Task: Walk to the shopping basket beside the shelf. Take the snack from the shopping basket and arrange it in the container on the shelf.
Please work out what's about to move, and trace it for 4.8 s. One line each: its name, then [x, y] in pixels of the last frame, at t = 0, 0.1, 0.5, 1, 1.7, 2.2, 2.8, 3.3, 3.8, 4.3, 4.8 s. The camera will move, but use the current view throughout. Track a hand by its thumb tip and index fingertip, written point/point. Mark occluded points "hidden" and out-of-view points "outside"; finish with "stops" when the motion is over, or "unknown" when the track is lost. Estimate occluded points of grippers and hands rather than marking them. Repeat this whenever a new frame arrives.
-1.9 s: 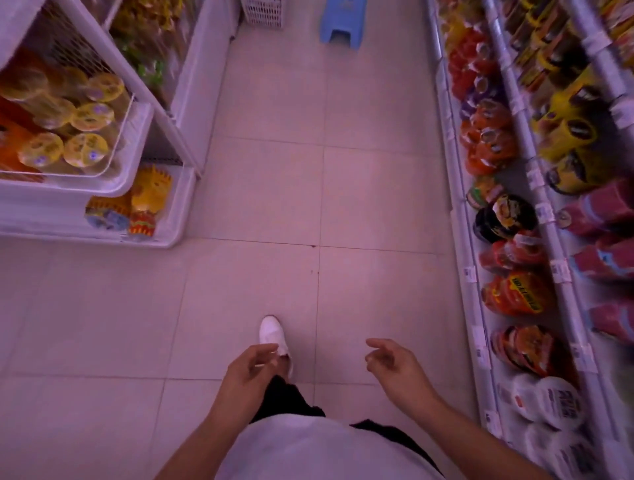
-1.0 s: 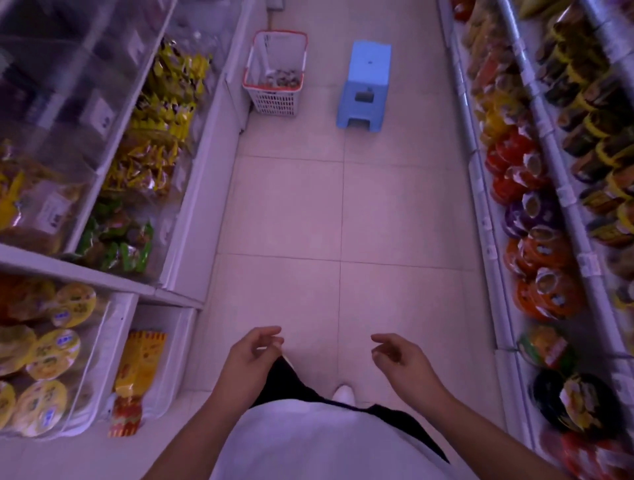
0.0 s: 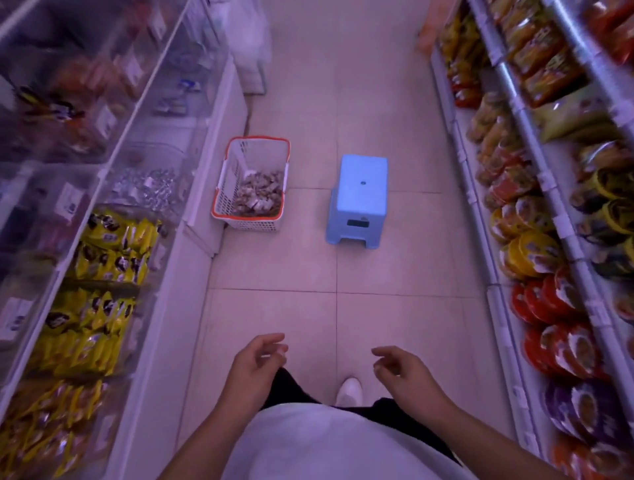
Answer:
bunch of clear-wrapped brown snacks: hidden hidden hidden hidden hidden hidden hidden [261, 192] [228, 155] [228, 148] [218, 143]
left hand: [281, 354]/[285, 340] [286, 321]/[290, 309] [281, 211]/[285, 203] [296, 131]/[298, 125] [251, 87]/[252, 77] [234, 115]/[231, 112] [259, 200]/[255, 195] [259, 204]/[255, 202] [220, 164]/[213, 166] [229, 149]/[218, 148] [217, 145]/[206, 148]
right hand: [378, 369]/[370, 354] [380, 332]/[372, 320] [351, 221]/[347, 214] [358, 138]/[352, 136] [288, 72]/[285, 77] [271, 92]/[268, 99] [271, 188]/[260, 188] [268, 186]/[268, 184] [229, 150]/[226, 150] [226, 145]/[227, 149] [217, 136]/[214, 142]

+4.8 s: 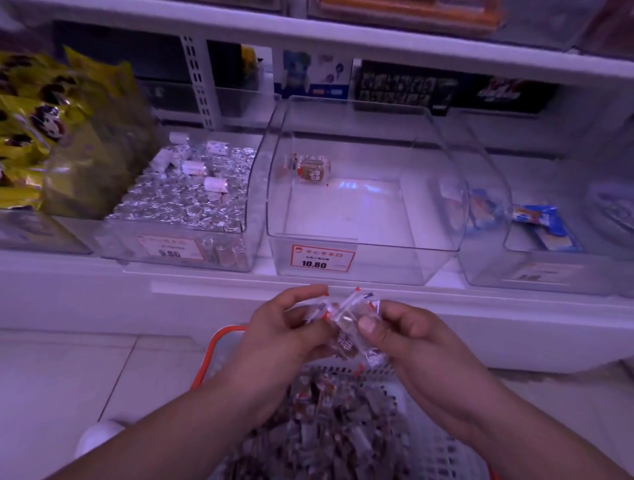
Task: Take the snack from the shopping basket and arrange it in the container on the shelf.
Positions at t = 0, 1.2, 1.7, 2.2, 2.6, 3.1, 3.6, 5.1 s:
bunch of clear-wrapped brown snacks: [344, 327] [333, 314] [324, 308] [327, 307] [327, 299] [319, 165] [313, 177] [309, 182]
left hand: [338, 324]/[328, 292] [331, 304]/[328, 282] [328, 292]/[318, 269] [314, 299]/[318, 271] [342, 304]/[308, 239] [270, 201]/[261, 155] [268, 222]/[261, 170] [258, 219]/[260, 172]
right hand: [360, 321]/[343, 314] [342, 304]/[332, 292] [371, 289]/[354, 270] [343, 311]/[344, 279] [317, 329]/[292, 303] [322, 182]/[321, 172] [311, 195]/[316, 157] [310, 187]/[321, 147]

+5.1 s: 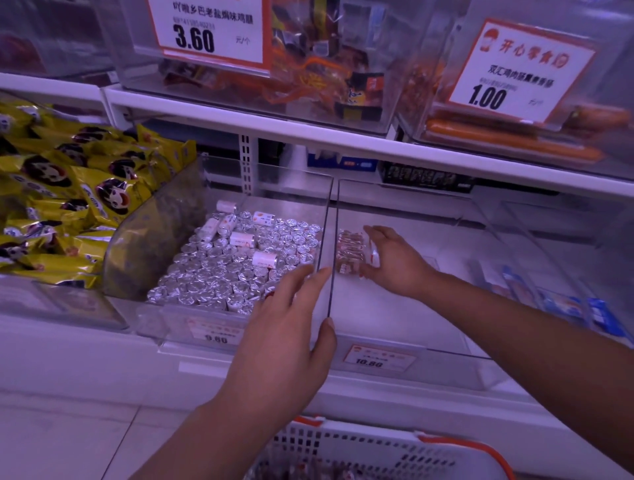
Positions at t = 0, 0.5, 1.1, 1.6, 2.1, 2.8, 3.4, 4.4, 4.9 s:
bunch of clear-wrapped brown snacks: hidden hidden outside outside outside outside [394, 448] [388, 428] [380, 426]
left hand: [329, 318]/[331, 265] outside/[358, 477] outside/[296, 470] outside [330, 469]/outside [340, 429]/outside [407, 449]/[400, 418] [373, 376]/[425, 397] [385, 384]/[387, 375]
right hand: [357, 265]/[367, 226] outside outside outside outside/[354, 476] outside [413, 464]/[397, 450] [398, 468]/[398, 383] [384, 454]/[390, 375]

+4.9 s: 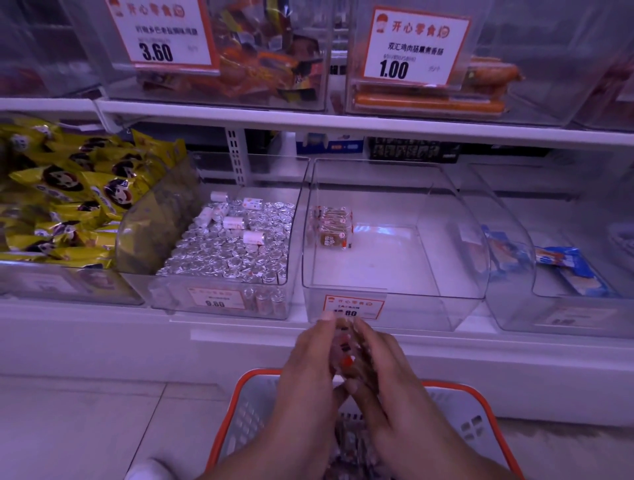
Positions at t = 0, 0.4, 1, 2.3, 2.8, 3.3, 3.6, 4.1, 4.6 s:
bunch of clear-wrapped brown snacks: [347, 354] [355, 352] [351, 284] [332, 242] [336, 247] stops
bunch of clear-wrapped brown snacks: hidden hidden hidden hidden hidden hidden hidden [327, 467] [373, 392]
left hand: [343, 316]/[351, 314] [355, 331]/[350, 307] [333, 279]/[331, 244] [304, 284]/[302, 240] [291, 288]/[301, 253] outside [278, 471]/[280, 454] [293, 455]/[299, 443] [377, 429]/[371, 388]
right hand: [347, 372]/[349, 311] [357, 375]/[363, 312] [355, 315]/[345, 271] [331, 259]/[329, 222] [392, 254]/[373, 253] outside/[355, 473] outside/[323, 476] outside [382, 391]/[351, 378]

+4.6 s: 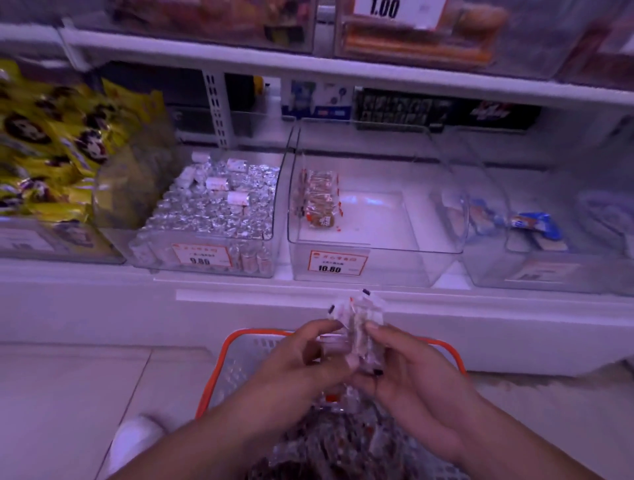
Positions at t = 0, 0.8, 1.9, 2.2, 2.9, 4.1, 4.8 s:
bunch of clear-wrapped brown snacks: [355, 335] [341, 315] [346, 322] [341, 303] [315, 218] stops
left hand: [357, 366]/[353, 333] [379, 331]/[342, 280] [350, 313]/[349, 287] [345, 286]/[325, 249] [291, 241]/[283, 196] [291, 247]/[286, 207] [292, 247]/[287, 208]
right hand: [363, 332]/[334, 324] [340, 352]/[346, 297] [346, 328]/[318, 319] [339, 321]/[319, 311] [327, 231]/[316, 205] [321, 243]/[312, 211] [313, 235]/[318, 209]

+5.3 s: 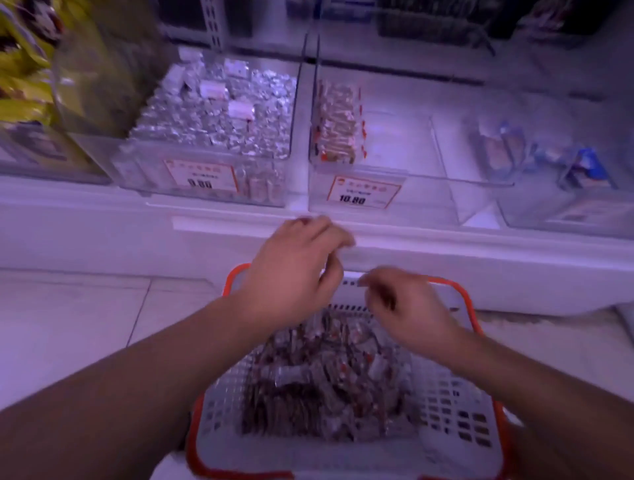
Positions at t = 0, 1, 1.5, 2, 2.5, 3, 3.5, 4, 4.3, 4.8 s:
bunch of clear-wrapped brown snacks: hidden [334, 363] [332, 357] [321, 343] [359, 300] [382, 273] [377, 251] [369, 255] [368, 254] [377, 262]
left hand: [334, 255]/[349, 242] [311, 367]/[313, 350] [315, 376]/[319, 357] [321, 346]/[317, 339] [353, 305]/[352, 289] [388, 279]/[378, 260] [355, 249]/[354, 240] [377, 254]/[365, 245] [363, 263]/[368, 245] [398, 281]/[385, 246]
right hand: [370, 289]/[360, 287] [356, 365]/[358, 360] [327, 366]/[343, 351] [320, 353]/[326, 337] [394, 325]/[367, 293] [411, 275]/[378, 268] [429, 256]/[404, 237] [394, 262]/[369, 243] [397, 257]/[372, 244] [396, 268]/[372, 253]

